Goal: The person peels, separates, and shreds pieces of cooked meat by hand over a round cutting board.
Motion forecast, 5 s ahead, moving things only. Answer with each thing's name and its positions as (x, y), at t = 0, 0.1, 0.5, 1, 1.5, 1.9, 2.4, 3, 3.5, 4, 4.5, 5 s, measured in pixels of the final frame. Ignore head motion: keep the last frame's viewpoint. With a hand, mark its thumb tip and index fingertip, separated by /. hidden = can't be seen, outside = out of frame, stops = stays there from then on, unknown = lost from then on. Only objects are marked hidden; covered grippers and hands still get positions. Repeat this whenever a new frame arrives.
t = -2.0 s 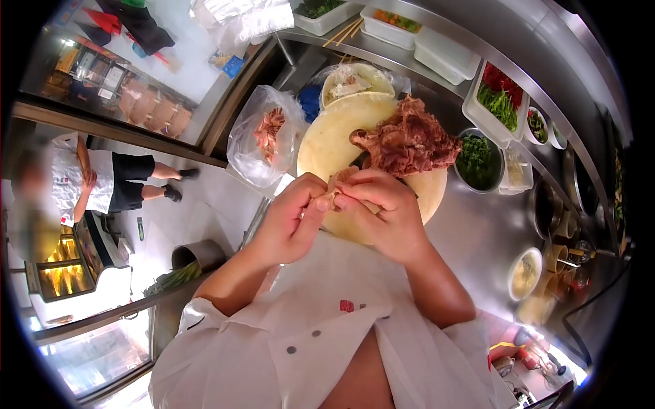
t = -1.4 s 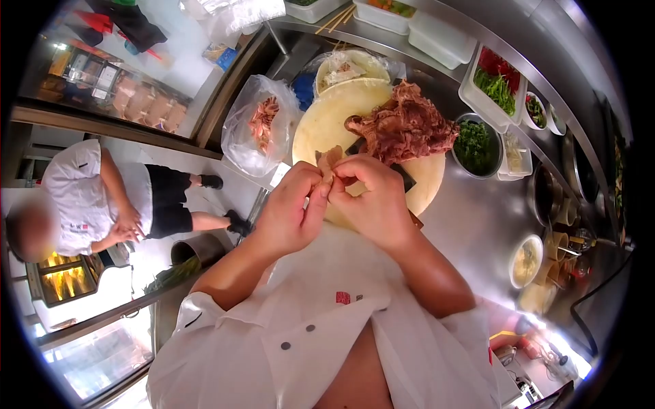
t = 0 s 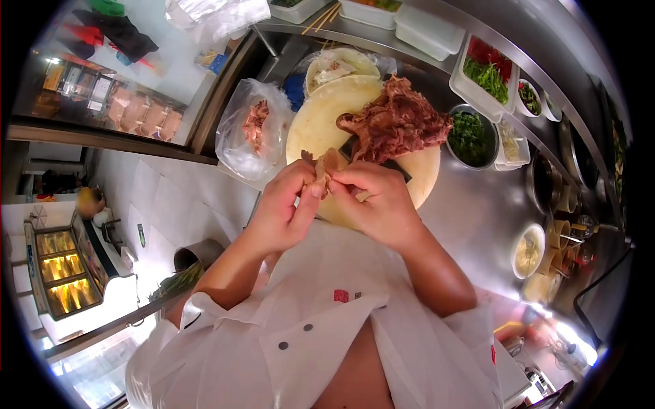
ridged strip of cooked meat: (325, 166) (326, 169) (321, 185) (314, 177) (286, 172) (261, 159) (329, 148) (335, 171) (318, 166) (329, 168) (315, 178) (315, 183)
left hand: (317, 186)/(312, 191) (319, 188)/(315, 191) (312, 182)/(317, 194) (280, 173)/(300, 182) (243, 171)/(267, 170) (218, 161)/(228, 174) (269, 128)/(285, 130) (331, 175)/(348, 155) (332, 179)/(343, 153) (344, 221)/(349, 172) (340, 231)/(336, 204) (342, 233)/(336, 210)
right hand: (335, 190)/(335, 179) (333, 191)/(336, 182) (334, 180)/(336, 176) (355, 163)/(346, 167) (379, 139)/(382, 151) (331, 76)/(341, 65) (347, 164)/(334, 165) (364, 185)/(359, 171) (355, 217)/(362, 200) (363, 223)/(365, 208) (363, 239)/(364, 228) (361, 231)/(366, 227)

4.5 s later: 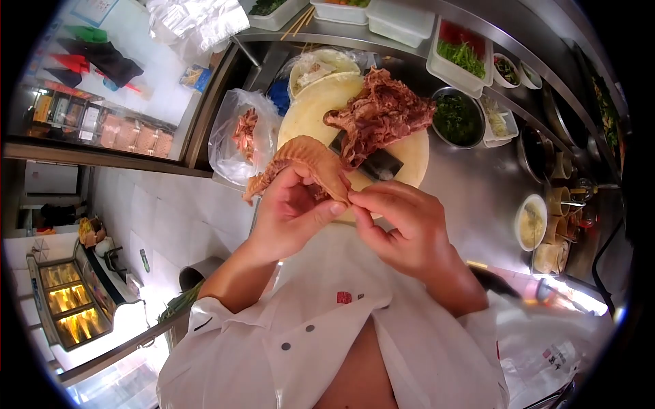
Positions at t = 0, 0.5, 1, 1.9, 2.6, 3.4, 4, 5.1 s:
ridged strip of cooked meat: (304, 155) (306, 162) (315, 154) (316, 141) (322, 152) (331, 153) (331, 156) (330, 177)
left hand: (335, 207)/(327, 179) (338, 209)/(329, 187) (341, 201)/(345, 176) (342, 185)/(336, 163) (343, 193)/(341, 174) (337, 189)/(340, 170) (335, 181)/(334, 168) (341, 195)/(331, 196)
right hand: (359, 209)/(358, 194) (356, 203)/(360, 195) (355, 199)/(362, 192) (362, 185)/(364, 172) (356, 187)/(361, 177) (345, 192)/(356, 182) (351, 186)/(352, 171) (351, 194)/(352, 186)

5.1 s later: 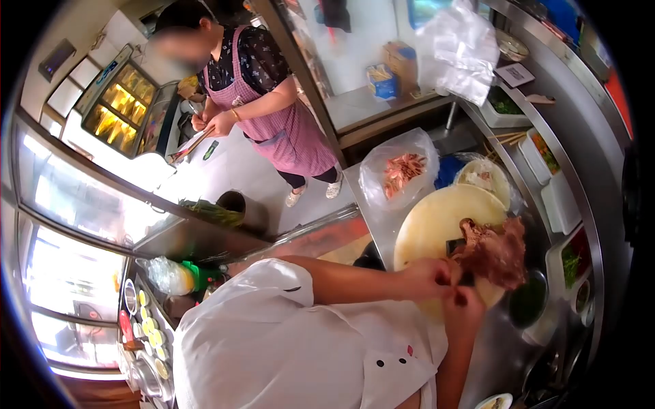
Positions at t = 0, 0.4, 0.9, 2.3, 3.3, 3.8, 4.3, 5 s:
ridged strip of cooked meat: (452, 274) (451, 273) (450, 273) (439, 273) (433, 288) (429, 279) (444, 279) (441, 274)
left hand: (451, 292)/(444, 286) (446, 295)/(443, 292) (445, 292)/(444, 291) (435, 294)/(437, 291) (424, 294)/(427, 292) (430, 297)/(434, 294) (432, 284)/(439, 289) (433, 288)/(440, 282)
right hand: (450, 295)/(456, 291) (446, 296)/(452, 295) (446, 298)/(450, 291) (437, 296)/(441, 292) (423, 298)/(430, 296) (430, 297)/(437, 296) (436, 299)/(448, 289) (438, 297)/(447, 291)

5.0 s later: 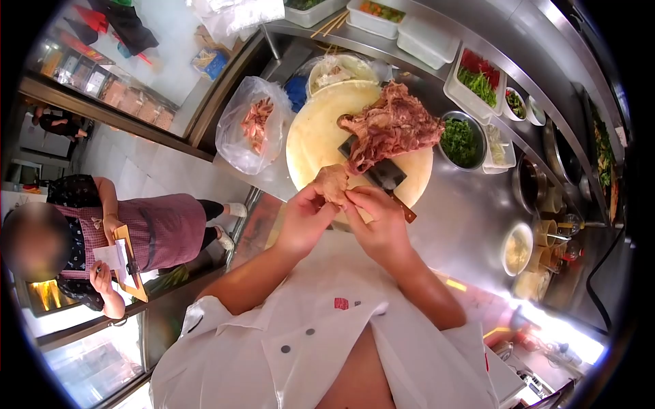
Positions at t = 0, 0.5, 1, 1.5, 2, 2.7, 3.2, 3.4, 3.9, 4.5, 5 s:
ridged strip of cooked meat: (332, 183) (337, 176) (340, 173) (344, 168) (353, 164) (357, 146) (356, 151) (352, 154) (351, 153) (355, 156) (339, 160)
left hand: (336, 201)/(340, 190) (338, 191)/(344, 187) (347, 190)/(350, 192) (348, 189)/(347, 183) (344, 170)/(351, 172) (352, 156)/(365, 158) (353, 158)/(361, 162) (349, 161)/(356, 167) (341, 156)/(353, 162) (346, 158)/(359, 165) (339, 169)/(342, 175)
right hand: (346, 206)/(350, 193) (354, 194)/(354, 188) (348, 197)/(357, 195) (361, 184)/(367, 182) (370, 172)/(371, 165) (366, 169)/(368, 162) (367, 168)/(371, 162) (368, 167)/(372, 162) (363, 174)/(363, 167) (361, 175)/(363, 167) (355, 171)/(356, 163)

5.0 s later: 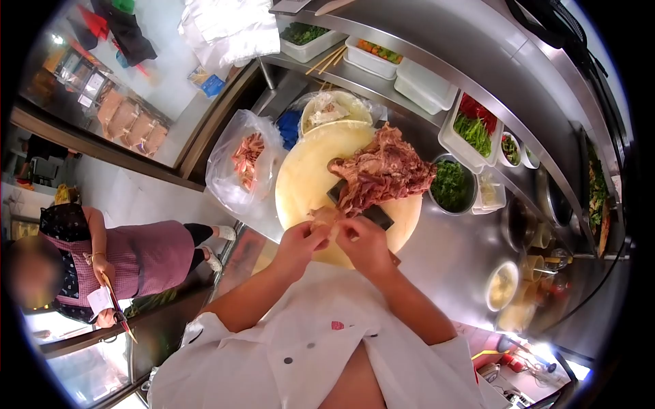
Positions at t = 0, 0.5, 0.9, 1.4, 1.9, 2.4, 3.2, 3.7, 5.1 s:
ridged strip of cooked meat: (326, 218) (298, 209) (287, 201) (288, 202) (291, 204) (304, 206) (311, 207) (318, 213) (295, 232)
left hand: (325, 228)/(328, 232) (296, 216)/(300, 224) (284, 209)/(288, 215) (286, 210)/(291, 215) (289, 213)/(293, 218) (299, 217)/(302, 220) (306, 218)/(312, 220) (313, 226)/(316, 227) (296, 246)/(302, 253)
right hand: (341, 230)/(343, 223) (337, 123)/(336, 119) (335, 108)/(342, 106) (350, 110)/(352, 103) (348, 107)/(353, 98) (321, 115)/(335, 101) (399, 128)/(398, 132) (404, 130)/(401, 129) (413, 159)/(409, 157)

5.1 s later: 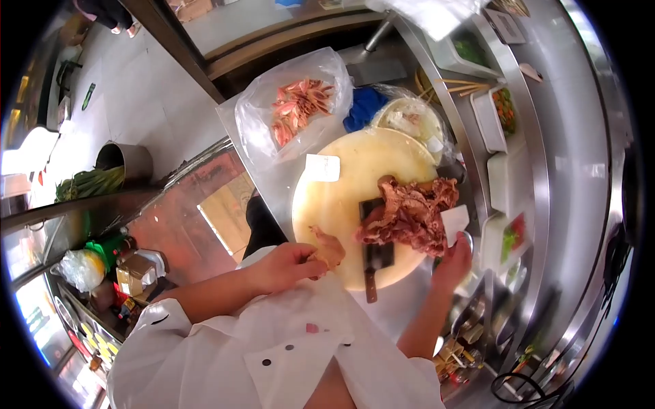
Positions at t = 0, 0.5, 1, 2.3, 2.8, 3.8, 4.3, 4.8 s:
ridged strip of cooked meat: (327, 248) (315, 268) (316, 268) (322, 258) (318, 248) (305, 220) (311, 232) (305, 236)
white paper slip: (454, 222) (413, 211) (420, 220) (388, 229) (401, 190) (413, 145) (417, 149) (434, 137)
left hand: (324, 268)/(322, 274) (308, 286)/(308, 288) (304, 283)/(306, 284) (314, 276)/(317, 276) (311, 266)/(313, 268) (296, 239)/(299, 243) (299, 249)/(304, 249) (288, 262)/(294, 259)
right hand: (462, 240)/(458, 232) (414, 232)/(426, 218) (425, 244)/(410, 236) (401, 223)/(401, 219) (405, 196)/(419, 184) (417, 155)/(425, 143) (418, 161)/(429, 148) (429, 136)/(443, 136)

